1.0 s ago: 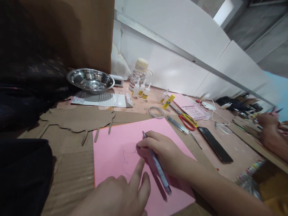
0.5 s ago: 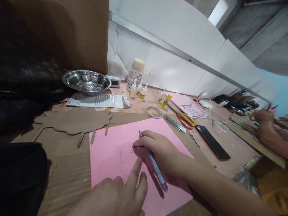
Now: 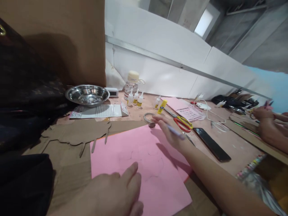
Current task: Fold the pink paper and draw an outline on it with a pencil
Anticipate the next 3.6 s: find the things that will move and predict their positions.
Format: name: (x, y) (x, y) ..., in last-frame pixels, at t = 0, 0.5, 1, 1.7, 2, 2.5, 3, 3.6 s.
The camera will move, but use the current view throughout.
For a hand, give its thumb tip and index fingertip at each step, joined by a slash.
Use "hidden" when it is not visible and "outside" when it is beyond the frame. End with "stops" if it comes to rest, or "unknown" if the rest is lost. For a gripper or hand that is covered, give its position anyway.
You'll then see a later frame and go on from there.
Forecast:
purple mechanical pencil: (172, 130) (158, 143) (162, 147) (163, 157) stops
pink paper sheet: (143, 175) (144, 178) (138, 183) stops
left hand: (130, 196)/(136, 189) (141, 161)/(138, 164) (153, 192)/(147, 194) (151, 189)/(148, 200) (153, 187)/(148, 199) (153, 188)/(150, 198) (153, 191)/(151, 198) (156, 194)/(146, 200)
right hand: (157, 121)/(151, 121) (138, 149)/(145, 149) (164, 113)/(176, 130) (166, 122)/(175, 133) (166, 120)/(175, 133) (167, 120)/(175, 131) (169, 118)/(176, 131) (167, 122)/(175, 133)

